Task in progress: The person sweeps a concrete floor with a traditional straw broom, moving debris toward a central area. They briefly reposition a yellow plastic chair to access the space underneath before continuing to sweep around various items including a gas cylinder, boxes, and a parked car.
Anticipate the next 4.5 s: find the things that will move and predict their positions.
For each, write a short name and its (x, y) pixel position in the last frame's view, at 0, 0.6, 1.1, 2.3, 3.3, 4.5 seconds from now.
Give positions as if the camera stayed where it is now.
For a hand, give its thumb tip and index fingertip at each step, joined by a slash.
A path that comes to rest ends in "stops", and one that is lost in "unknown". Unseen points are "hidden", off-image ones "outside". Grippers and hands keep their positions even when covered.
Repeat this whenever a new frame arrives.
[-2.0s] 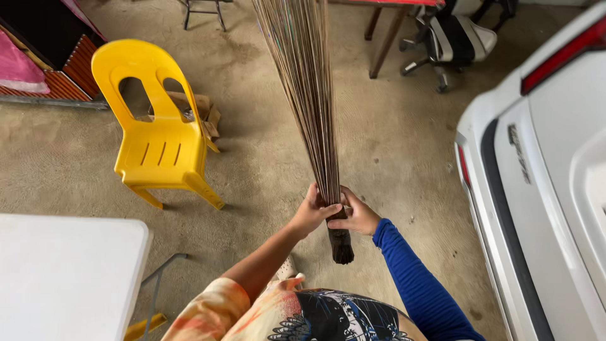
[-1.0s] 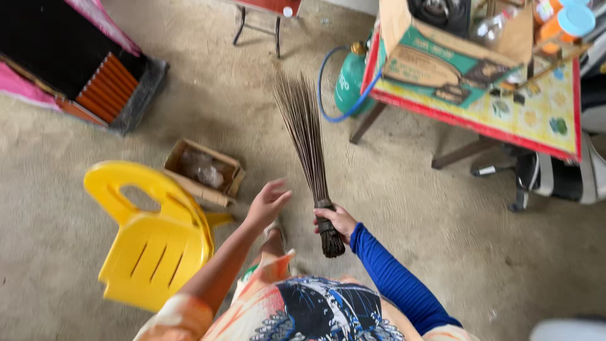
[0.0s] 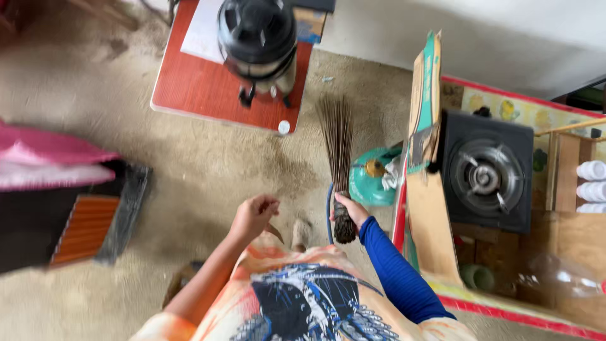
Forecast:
brown stick broom: (340, 170) (363, 110) (380, 98) (384, 52) (344, 79) (335, 102)
left hand: (275, 207)/(275, 207) (294, 27)/(297, 20) outside outside outside (308, 4)/outside
right hand: (338, 195)/(336, 203) (355, 118)/(350, 127) (368, 95)/(370, 111) (375, 57)/(370, 68) (342, 93)/(345, 102) (334, 112)/(342, 122)

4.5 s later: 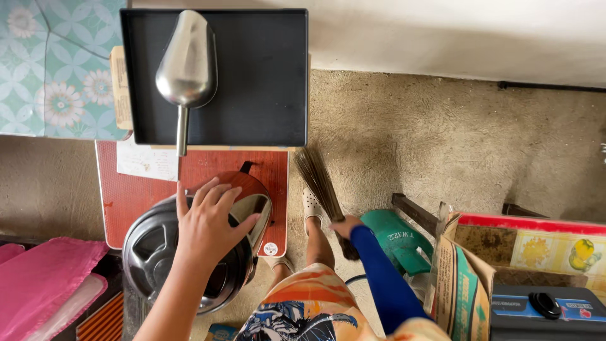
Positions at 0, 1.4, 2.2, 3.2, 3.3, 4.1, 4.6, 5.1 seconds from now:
brown stick broom: (329, 202) (326, 285) (329, 271) (314, 299) (303, 309) outside (300, 301) (275, 280)
left hand: (255, 215)/(236, 189) outside outside outside outside outside outside outside
right hand: (328, 226)/(341, 226) (325, 301)/(327, 307) (331, 300)/(334, 301) (312, 314)/(319, 318) (302, 321)/(309, 329) outside (299, 312)/(307, 323) (284, 299)/(293, 297)

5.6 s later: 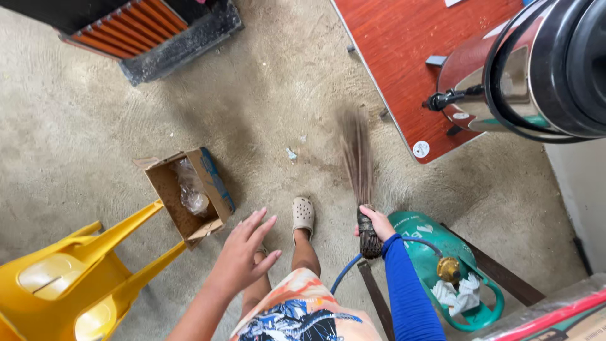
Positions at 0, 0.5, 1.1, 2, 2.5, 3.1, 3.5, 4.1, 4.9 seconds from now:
brown stick broom: (363, 185) (329, 181) (321, 217) (377, 168) (356, 179) (352, 204) (281, 219) (264, 244) (260, 249)
yellow plastic chair: (66, 284) (66, 284) (66, 284) (66, 284) (66, 284) (66, 284) (53, 310) (69, 317) outside
left hand: (279, 255)/(274, 219) (264, 258)/(256, 226) (253, 294)/(249, 270) (256, 266)/(251, 241) (255, 258)/(249, 232) (183, 295)/(174, 270) outside outside outside
right hand: (363, 207)/(360, 215) (330, 201)/(333, 211) (323, 234)/(324, 254) (369, 180)/(366, 191) (362, 210)/(363, 216) (349, 229)/(351, 234) (281, 232)/(280, 248) (268, 263)/(270, 273) (255, 248)/(251, 261)

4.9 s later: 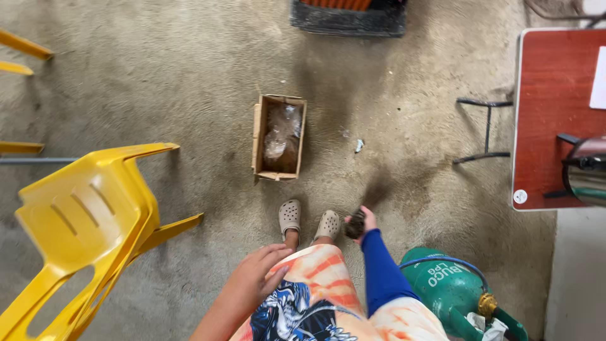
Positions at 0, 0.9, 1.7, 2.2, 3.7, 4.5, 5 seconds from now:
brown stick broom: (367, 204) (390, 171) (396, 147) (447, 147) (525, 21) outside outside
left hand: (284, 269)/(287, 251) (535, 111)/(535, 92) (511, 111)/(507, 81) (361, 148)/(355, 126) outside outside outside
right hand: (363, 201)/(351, 211) (385, 178)/(376, 190) (389, 162)/(384, 169) (437, 162)/(433, 171) (528, 39)/(514, 51) outside outside

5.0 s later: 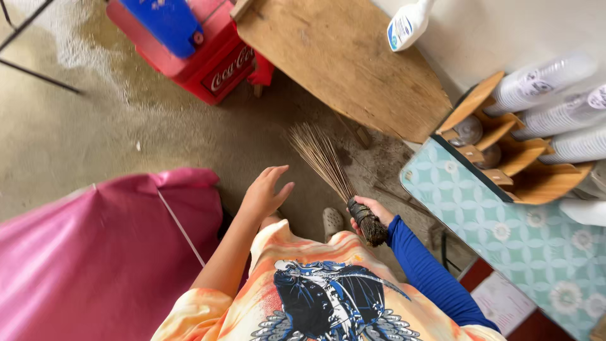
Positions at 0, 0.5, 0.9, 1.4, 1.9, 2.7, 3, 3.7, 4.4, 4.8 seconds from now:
brown stick broom: (341, 186) (303, 151) (293, 141) (260, 109) (264, 110) (276, 113) (294, 169) (270, 133) (280, 176) (293, 201)
left hand: (292, 188)/(286, 169) (290, 78)/(299, 63) (293, 90)/(322, 73) (294, 87)/(321, 73) (295, 86)/(321, 73) (294, 83)/(318, 70) (294, 84)/(318, 71) (294, 84)/(318, 71) (293, 83)/(318, 72) (306, 88)/(328, 74)
right hand: (357, 198)/(349, 211) (308, 165)/(294, 172) (284, 158)/(270, 153) (256, 132)/(245, 120) (255, 130)/(246, 118) (265, 114)/(260, 114) (273, 154)/(272, 155) (237, 136)/(240, 140) (254, 179)/(260, 183) (273, 196)/(277, 195)

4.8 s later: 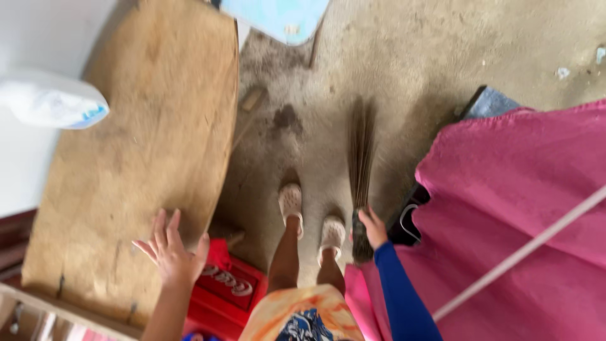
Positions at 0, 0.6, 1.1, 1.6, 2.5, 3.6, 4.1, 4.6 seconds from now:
brown stick broom: (360, 185) (280, 160) (267, 128) (335, 144) (375, 61) (408, 9) (352, 61) (326, 108)
left hand: (207, 228)/(175, 204) (226, 109)/(209, 80) (224, 101)/(204, 70) (231, 106)/(209, 73) outside outside stops
right hand: (361, 214)/(358, 207) (295, 196)/(289, 192) (273, 145)/(264, 148) (331, 165)/(333, 161) (381, 78)/(372, 86) (376, 84)/(407, 64) (349, 90)/(347, 95) (326, 146)/(335, 134)

